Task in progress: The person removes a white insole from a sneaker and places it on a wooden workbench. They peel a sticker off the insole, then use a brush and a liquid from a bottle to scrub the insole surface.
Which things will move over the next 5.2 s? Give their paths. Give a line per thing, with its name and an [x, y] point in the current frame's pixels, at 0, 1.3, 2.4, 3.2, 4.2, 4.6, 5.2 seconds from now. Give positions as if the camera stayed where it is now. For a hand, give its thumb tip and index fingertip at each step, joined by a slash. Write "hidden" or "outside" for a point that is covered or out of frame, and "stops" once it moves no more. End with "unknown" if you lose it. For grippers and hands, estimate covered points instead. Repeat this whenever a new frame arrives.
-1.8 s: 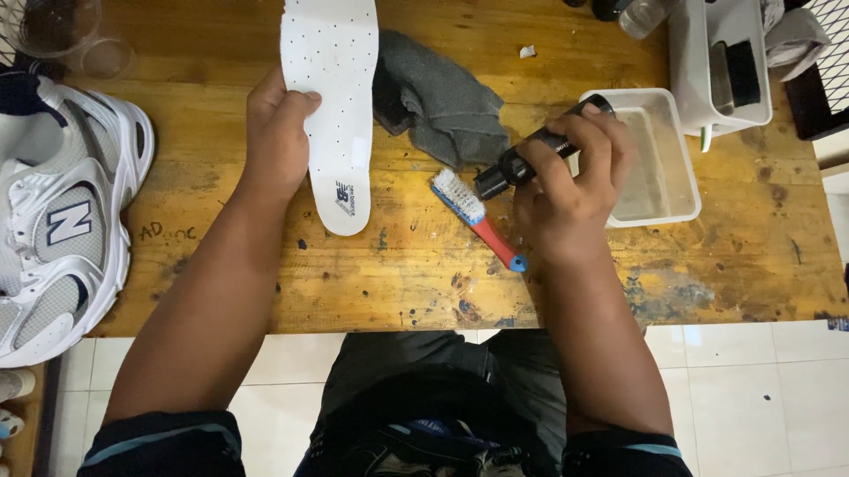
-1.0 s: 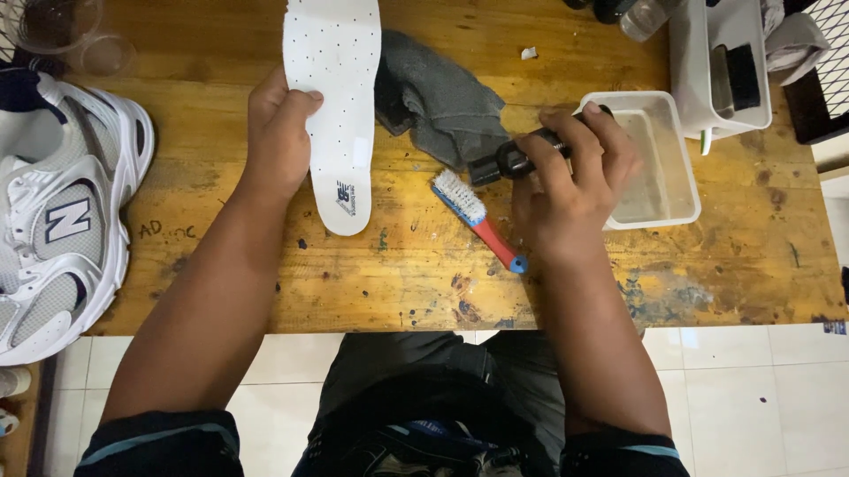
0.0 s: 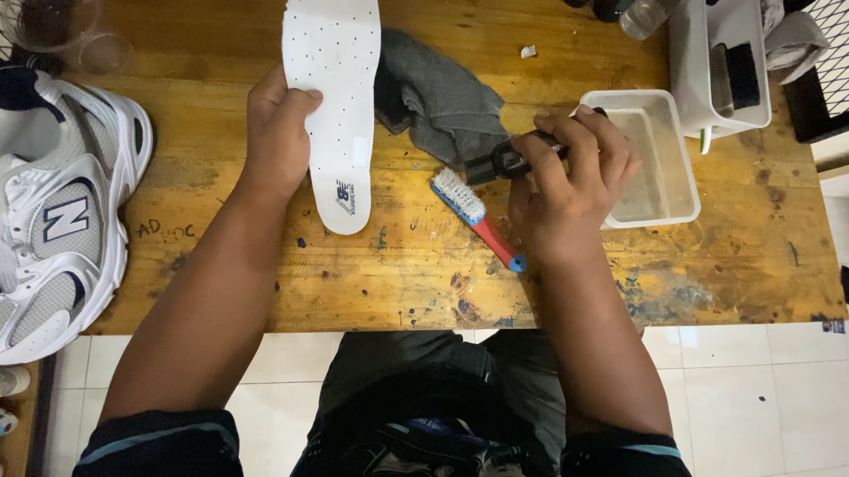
black cleaner bottle: [529, 151] [513, 149] [514, 148] [536, 160] [510, 171] [505, 175] [503, 168]
right hand: [543, 162]/[521, 143] [528, 162]/[511, 134] [523, 165]/[513, 131] [550, 162]/[531, 148] [520, 195]/[507, 150] [525, 193]/[505, 156] [521, 184]/[507, 144]

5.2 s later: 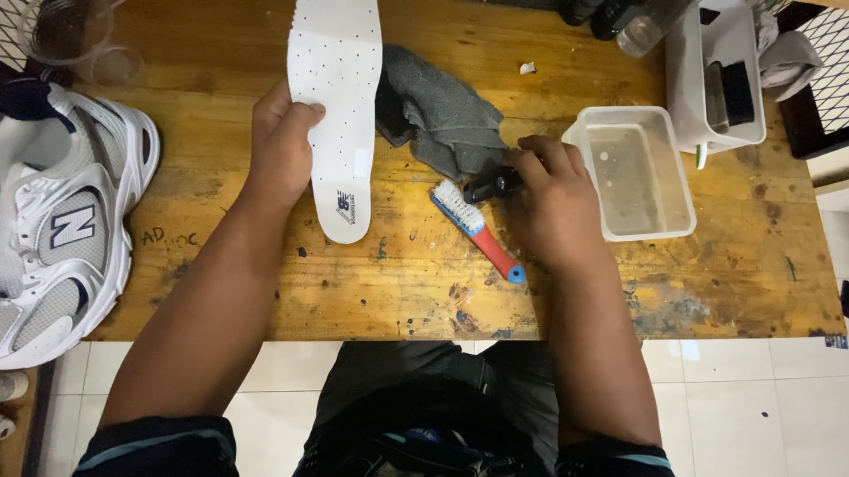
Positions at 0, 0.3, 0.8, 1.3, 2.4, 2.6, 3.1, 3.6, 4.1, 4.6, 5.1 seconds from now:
black cleaner bottle: [503, 180] [506, 174] [521, 154] [541, 127] [552, 122] stops
red and blue scrub brush: [476, 232] [476, 232] [476, 232] [476, 232] [476, 232] [476, 230] [478, 234] [575, 204] [644, 184] [625, 183] [625, 183]
right hand: [520, 196]/[506, 157] [506, 191]/[511, 153] [510, 172]/[528, 136] [528, 147]/[555, 111] [505, 192]/[535, 184] [483, 235]/[503, 217] [482, 254]/[492, 237] [584, 222]/[585, 209] [656, 198]/[646, 187] [632, 199]/[619, 188] [634, 201]/[618, 188]

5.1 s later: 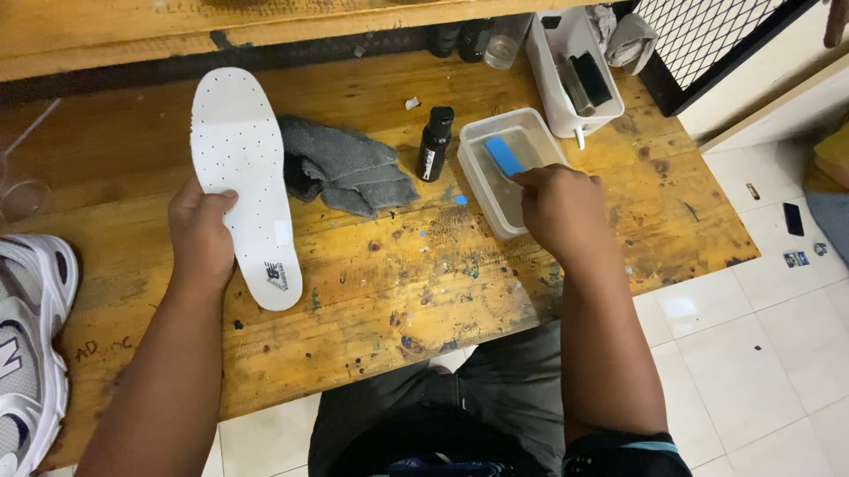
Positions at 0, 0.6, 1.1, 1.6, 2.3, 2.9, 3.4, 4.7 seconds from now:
white perforated insole: [247, 187] [249, 188] [300, 235] [339, 303] [347, 291] stops
red and blue scrub brush: [520, 178] [531, 162] [544, 163] [537, 165] stops
gray cloth: [348, 167] [348, 167] [348, 167] [348, 167] [348, 167] [359, 165] [358, 134] [340, 138]
left hand: [230, 197]/[234, 174] [235, 195]/[241, 176] [276, 228]/[288, 219] [334, 284]/[354, 271] [318, 213]/[315, 177] [337, 174]/[338, 137] [333, 132]/[330, 97] [343, 315]/[305, 278]
right hand: [530, 192]/[516, 184] [548, 173]/[531, 161] [561, 176]/[558, 160] [555, 177]/[551, 163] stops

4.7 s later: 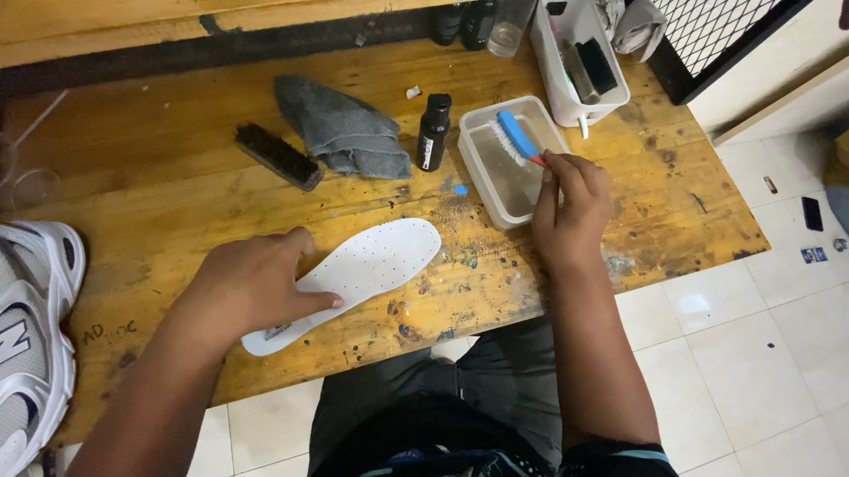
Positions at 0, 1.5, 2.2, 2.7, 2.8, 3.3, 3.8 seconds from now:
white perforated insole: [348, 281] [335, 261] [348, 266] [343, 273] stops
red and blue scrub brush: [535, 158] [517, 170] [532, 151] [558, 143] [530, 163] [562, 155] [562, 154]
left hand: [337, 303]/[300, 266] [312, 276]/[353, 270] [307, 277]/[370, 262] [321, 266]/[369, 283] [327, 260]/[366, 296] [327, 241]/[364, 292] [324, 241]/[361, 284]
right hand: [552, 167]/[544, 155] [527, 182]/[515, 172] [551, 166]/[525, 150] [573, 173]/[548, 141] [563, 180]/[536, 153] [574, 187]/[553, 158] [575, 184]/[560, 154]

